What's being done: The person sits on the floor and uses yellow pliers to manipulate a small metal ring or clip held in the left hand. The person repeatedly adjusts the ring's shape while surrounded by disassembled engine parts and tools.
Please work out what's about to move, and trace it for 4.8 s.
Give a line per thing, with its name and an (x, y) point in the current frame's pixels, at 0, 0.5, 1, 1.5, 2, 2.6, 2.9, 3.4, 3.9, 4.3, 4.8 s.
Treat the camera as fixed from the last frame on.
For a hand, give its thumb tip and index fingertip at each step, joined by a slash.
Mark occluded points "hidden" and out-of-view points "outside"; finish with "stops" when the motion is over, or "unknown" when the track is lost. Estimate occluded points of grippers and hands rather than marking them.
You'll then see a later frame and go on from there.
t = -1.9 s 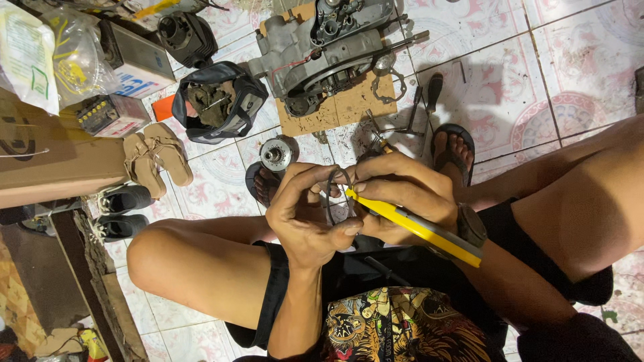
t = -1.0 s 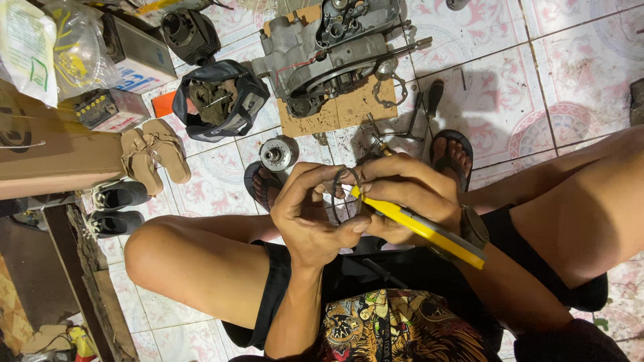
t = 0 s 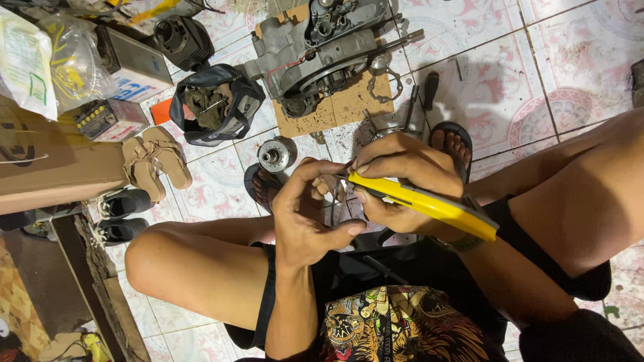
yellow and gray utility knife: (423, 200) (429, 200) (418, 214) (415, 224) (418, 224) (416, 226) (423, 223) (427, 224) (424, 223) (436, 205) (442, 193)
thin dark metal ring: (340, 199) (344, 201) (333, 197) (333, 196) (336, 196) (335, 193) (336, 194) (336, 196) (337, 195) (346, 192) (354, 186)
left hand: (360, 226)/(333, 167) (354, 238)/(336, 169) (345, 230)/(325, 175) (349, 228)/(326, 176) (355, 228)/(328, 176) (357, 222)/(329, 176) (353, 226)/(328, 181) (355, 224)/(327, 182) (358, 227)/(328, 182) (366, 217)/(335, 175) (363, 222)/(341, 165)
right hand: (356, 189)/(363, 175) (358, 193)/(365, 179) (352, 194)/(358, 183) (356, 202)/(356, 187) (357, 202)/(357, 185) (360, 205)/(356, 178) (364, 197)/(363, 185) (367, 198)/(368, 188) (362, 208)/(366, 190) (367, 185)/(376, 167) (378, 171)/(385, 158)

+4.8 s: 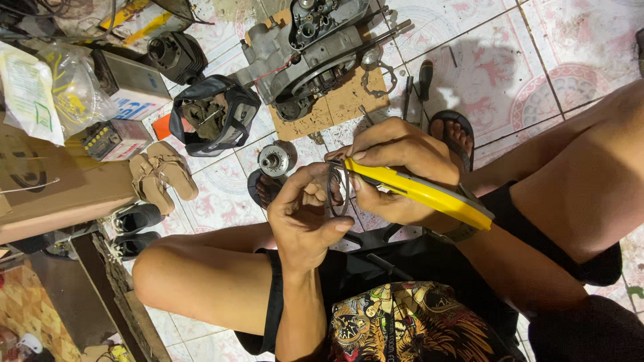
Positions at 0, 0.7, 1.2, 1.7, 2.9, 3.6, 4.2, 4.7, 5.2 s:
yellow and gray utility knife: (420, 191) (404, 207) (404, 205) (402, 210) (409, 216) (408, 209) (388, 211) (406, 191) (409, 190)
thin dark metal ring: (337, 189) (330, 190) (326, 190) (325, 190) (326, 194) (332, 189) (331, 188) (328, 190) (326, 181)
left hand: (346, 225)/(324, 169) (345, 221)/(318, 174) (343, 219)/(317, 175) (336, 218)/(316, 177) (345, 225)/(318, 178) (348, 215)/(320, 180) (354, 218)/(321, 185) (350, 215)/(322, 170) (334, 206)/(320, 161)
right hand: (354, 173)/(360, 160) (340, 186)/(348, 186) (337, 190)/(341, 178) (335, 191)/(339, 182) (339, 201)/(343, 189) (341, 187)/(345, 173) (327, 194)/(329, 173) (340, 179)/(354, 163) (343, 172)/(351, 156)

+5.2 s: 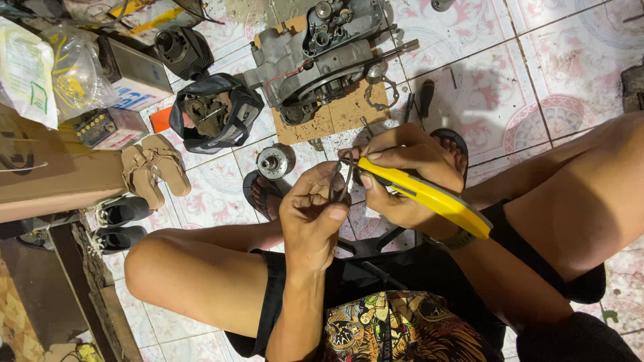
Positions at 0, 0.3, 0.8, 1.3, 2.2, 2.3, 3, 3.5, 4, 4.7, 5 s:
yellow and gray utility knife: (426, 194) (420, 199) (415, 209) (414, 213) (414, 210) (416, 211) (411, 211) (409, 212) (414, 211) (429, 214) (428, 214)
left hand: (347, 206)/(334, 163) (352, 208)/(331, 173) (350, 211)/(328, 178) (362, 211)/(332, 179) (356, 208)/(332, 185) (358, 209)/(332, 186) (363, 208)/(333, 186) (361, 208)/(331, 187) (348, 208)/(330, 188) (333, 200)/(337, 185) (335, 200)/(335, 184)
right hand: (362, 174)/(372, 158) (354, 181)/(363, 167) (353, 184)/(362, 171) (350, 190)/(363, 180) (354, 186)/(363, 171) (354, 186)/(363, 172) (345, 193)/(348, 181) (338, 195)/(339, 186) (347, 186)/(348, 175) (373, 180)/(377, 177) (369, 180)/(373, 178)

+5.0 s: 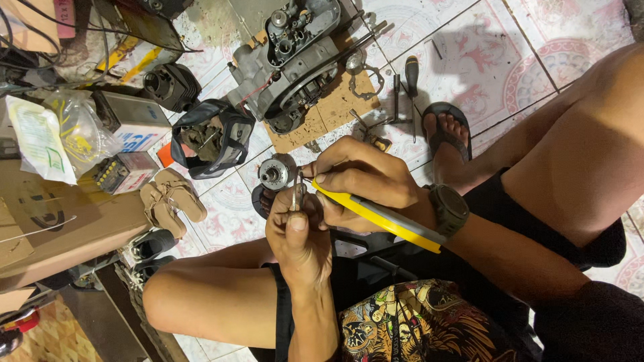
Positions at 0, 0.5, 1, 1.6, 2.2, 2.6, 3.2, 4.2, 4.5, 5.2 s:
yellow and gray utility knife: (378, 214) (379, 215) (379, 217) (380, 218) (387, 216) (380, 220) (382, 219) (386, 219) (386, 220) (377, 243)
left hand: (300, 213)/(304, 194) (302, 215)/(302, 196) (303, 216)/(303, 195) (304, 214)/(303, 190) (303, 217)/(304, 193) (306, 214)/(306, 187) (301, 218)/(302, 189) (301, 226)/(304, 195) (301, 223)/(306, 193) (306, 216)/(313, 190)
right hand: (314, 191)/(317, 189) (318, 190)/(320, 189) (317, 193)/(319, 192) (316, 192)/(321, 190) (321, 192)/(325, 187) (322, 192)/(326, 192) (324, 197)/(327, 192) (325, 200)/(328, 193) (328, 196)/(328, 191) (326, 186)/(326, 186)

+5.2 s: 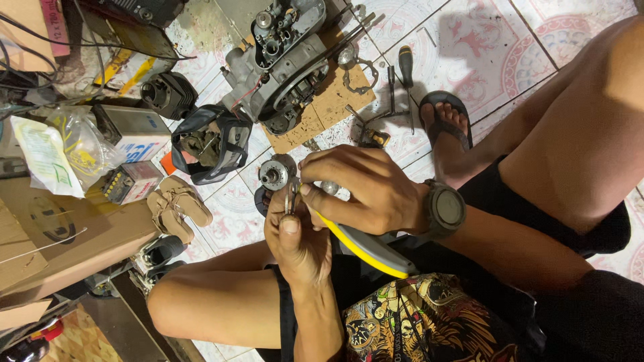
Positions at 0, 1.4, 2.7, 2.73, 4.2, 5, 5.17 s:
yellow and gray utility knife: (362, 244) (354, 214) (357, 226) (356, 226) (357, 230) stops
thin dark metal ring: (291, 195) (293, 206) (282, 206) (282, 205) (282, 204) (283, 207) (283, 209)
left hand: (293, 220)/(301, 193) (303, 234)/(288, 193) (282, 238)/(287, 190) (282, 237)/(287, 190) (281, 229)/(293, 194) (278, 235)/(288, 191) (279, 241)/(287, 189)
right hand: (308, 189)/(308, 189) (295, 208)/(290, 197) (293, 207)/(295, 200) (294, 208)/(296, 200) (295, 206)/(296, 202) (295, 215)/(298, 209) (295, 216)/(298, 209)

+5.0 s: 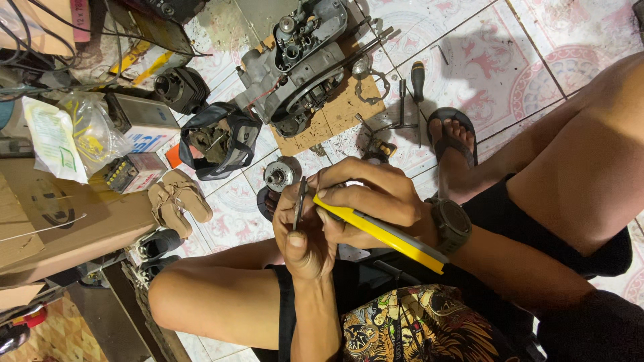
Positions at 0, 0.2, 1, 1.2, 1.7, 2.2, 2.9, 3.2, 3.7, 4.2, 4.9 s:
yellow and gray utility knife: (379, 231) (382, 233) (381, 239) (382, 241) (393, 235) (416, 170) (378, 199) (373, 211) (368, 241) (347, 243) (392, 200)
thin dark metal ring: (300, 204) (300, 206) (298, 211) (297, 213) (300, 210) (309, 186) (304, 178) (307, 185) (304, 192) (295, 194) (289, 196)
left hand: (295, 231)/(305, 190) (296, 237)/(304, 188) (298, 248)/(302, 191) (299, 248)/(300, 193) (296, 245)/(303, 187) (330, 210)/(289, 172) (285, 184)/(269, 161) (286, 187)/(292, 163) (258, 196)/(290, 166) (265, 214)/(286, 168) (279, 228)/(274, 189)
right hand: (318, 211)/(322, 205) (318, 211)/(322, 205) (315, 219)/(321, 214) (316, 220)/(321, 217) (325, 221)/(330, 208) (341, 160)/(341, 145) (324, 181)/(319, 180) (324, 188)/(323, 187) (317, 195)/(320, 193) (311, 202)/(308, 198) (333, 174)/(344, 155)

